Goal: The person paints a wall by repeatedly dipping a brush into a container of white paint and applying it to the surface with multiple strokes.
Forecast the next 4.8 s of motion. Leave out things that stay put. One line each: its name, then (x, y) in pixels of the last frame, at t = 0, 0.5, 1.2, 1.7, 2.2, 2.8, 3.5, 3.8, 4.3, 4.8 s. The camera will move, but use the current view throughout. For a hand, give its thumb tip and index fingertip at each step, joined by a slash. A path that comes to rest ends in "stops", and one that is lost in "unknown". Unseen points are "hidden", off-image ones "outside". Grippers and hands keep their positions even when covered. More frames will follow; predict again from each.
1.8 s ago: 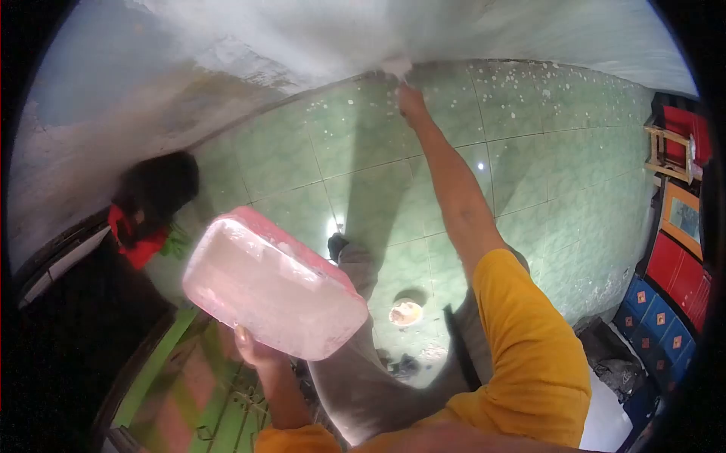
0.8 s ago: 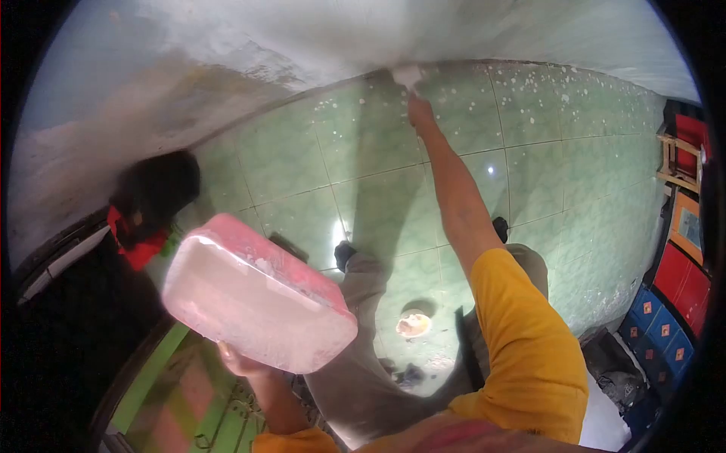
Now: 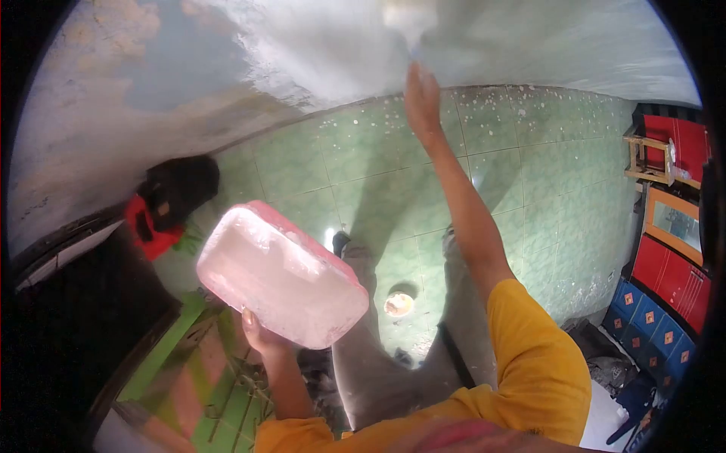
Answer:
pink plastic paint container: (282, 275) (280, 290) outside hidden hidden hidden hidden (226, 290) (296, 208) (282, 213)
blue-handled paintbrush: (412, 39) (395, 79) hidden hidden hidden hidden hidden (578, 194) (386, 125) (382, 88)
left hand: (244, 314)/(247, 277) (242, 331)/(250, 291) unknown
right hand: (412, 66)/(408, 77) (400, 83)/(393, 101) unknown

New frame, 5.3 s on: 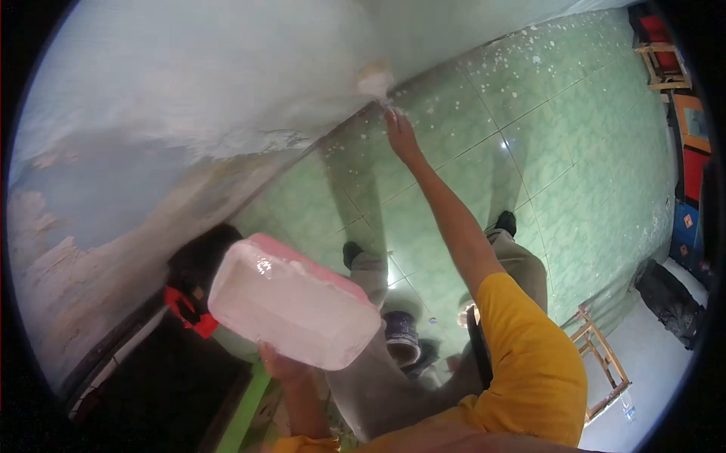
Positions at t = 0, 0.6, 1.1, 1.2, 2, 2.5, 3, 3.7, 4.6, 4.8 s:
pink plastic paint container: (294, 301) (277, 312) (221, 425) (222, 424) hidden hidden hidden hidden hidden hidden
blue-handled paintbrush: (382, 96) (375, 102) outside (353, 5) hidden hidden hidden hidden hidden hidden
left hand: (270, 337)/(267, 307) (241, 359)/(238, 316) outside/(188, 404) outside/(187, 405) unknown
right hand: (389, 112)/(388, 111) (381, 107)/(384, 115) outside/(378, 17) (381, 49)/(377, 66) unknown

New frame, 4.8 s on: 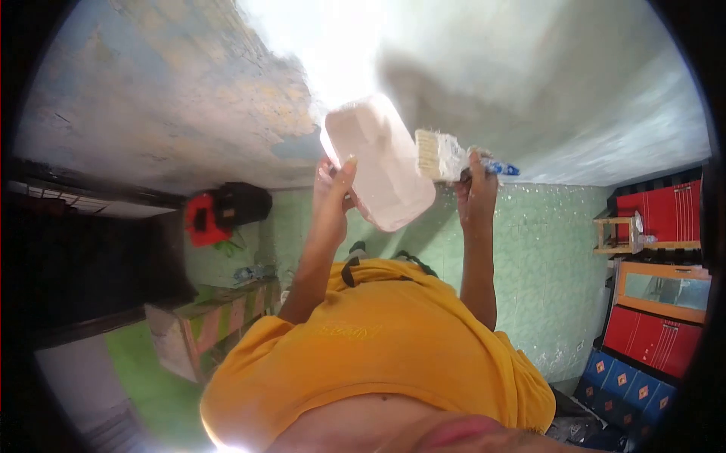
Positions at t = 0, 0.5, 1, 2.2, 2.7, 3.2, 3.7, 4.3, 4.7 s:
pink plastic paint container: (378, 162) (326, 158) (289, 164) (305, 165) (306, 167) (293, 174) (282, 183) (272, 183) (266, 182)
blue-handled paintbrush: (462, 161) (432, 37) (360, 45) (398, 67) (404, 29) outside outside (316, 0) (320, 105)
left hand: (349, 163)/(346, 153) (294, 162)/(300, 153) (258, 169)/(267, 161) (273, 171)/(281, 163) (274, 174)/(281, 169) (262, 181)/(271, 177) (252, 191)/(260, 185) (242, 191)/(253, 183) (238, 189)/(249, 184)
right hand: (475, 153)/(471, 154) (414, 32)/(413, 1) (369, 53)/(342, 39) (408, 77)/(394, 59) (421, 33)/(393, 4) outside outside (322, 3)/outside (334, 107)/(314, 95)

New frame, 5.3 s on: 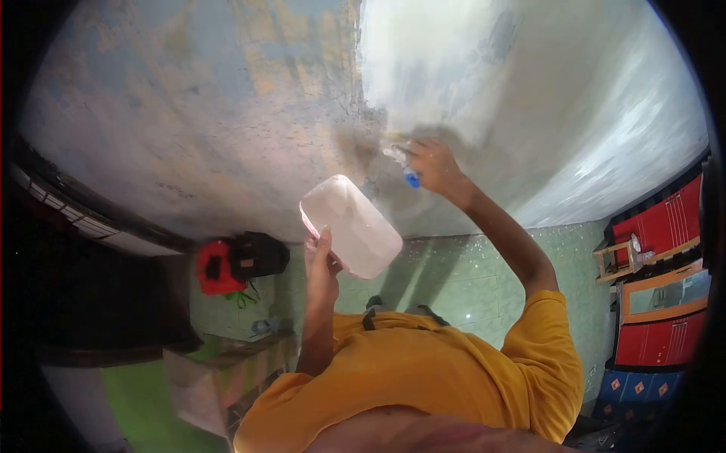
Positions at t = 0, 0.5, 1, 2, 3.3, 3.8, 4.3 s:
pink plastic paint container: (351, 226) (350, 224) (385, 210) (483, 244) (440, 250) (437, 279) (393, 317)
blue-handled paintbrush: (400, 160) (406, 130) (477, 178) (524, 251) (489, 237) (482, 185) (411, 201)
left hand: (324, 232)/(327, 230) (324, 231)/(324, 226) (360, 215)/(357, 209) (480, 254)/(463, 241) (422, 257)/(413, 251) (421, 291)/(408, 285) (379, 328)/(365, 319)
right hand: (414, 161)/(396, 147) (415, 133)/(398, 111) (460, 175)/(461, 164) (514, 258)/(515, 247) (499, 227)/(489, 226) (474, 186)/(474, 175) (415, 201)/(405, 192)

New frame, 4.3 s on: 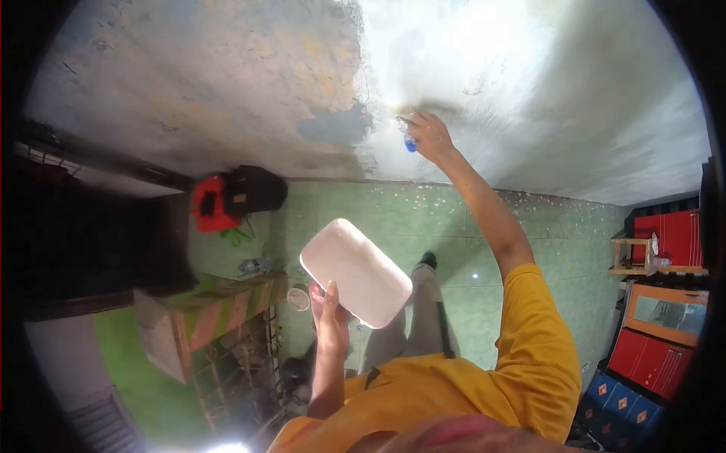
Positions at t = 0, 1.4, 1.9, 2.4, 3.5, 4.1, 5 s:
pink plastic paint container: (356, 273) (355, 264) (365, 259) (358, 265) (362, 264) (314, 212) (301, 208)
blue-handled paintbrush: (406, 128) (424, 66) (422, 124) (441, 93) outside (457, 10) (407, 43)
left hand: (332, 286)/(324, 269) (327, 278)/(323, 261) (338, 271)/(336, 256) (331, 279)/(326, 261) (332, 279)/(328, 262) (279, 218)/(283, 206) (263, 207)/(274, 197)
right hand: (411, 129)/(400, 117) (423, 70)/(409, 53) (430, 122)/(412, 110) (448, 98)/(441, 81) outside (458, 9)/outside (417, 52)/(406, 19)

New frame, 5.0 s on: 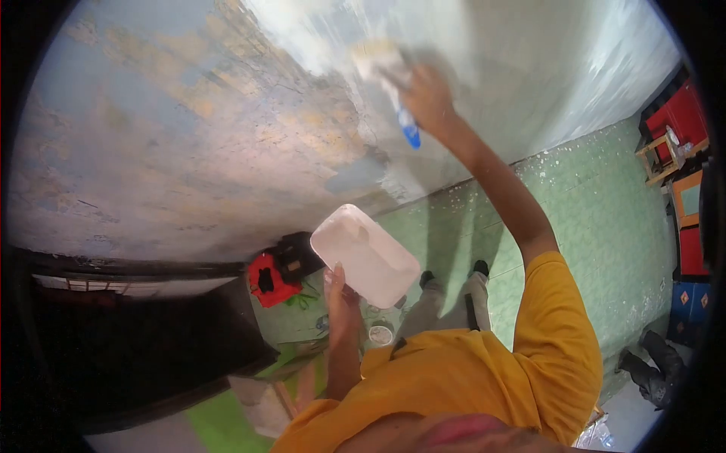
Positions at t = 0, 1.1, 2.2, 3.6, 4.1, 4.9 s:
pink plastic paint container: (365, 256) (371, 253) (392, 224) (500, 180) (451, 163) (372, 165)
blue-handled paintbrush: (391, 88) (421, 147) (472, 161) (575, 165) outside hidden
left hand: (335, 267)/(339, 255) (346, 262)/(347, 254) (363, 237)/(364, 227) (481, 197)/(461, 176) (419, 184)/(407, 164) (335, 186)/(338, 173)
right hand: (402, 91)/(381, 69) (426, 149)/(413, 141) (462, 160)/(462, 145) (579, 158)/(576, 165) outside unknown

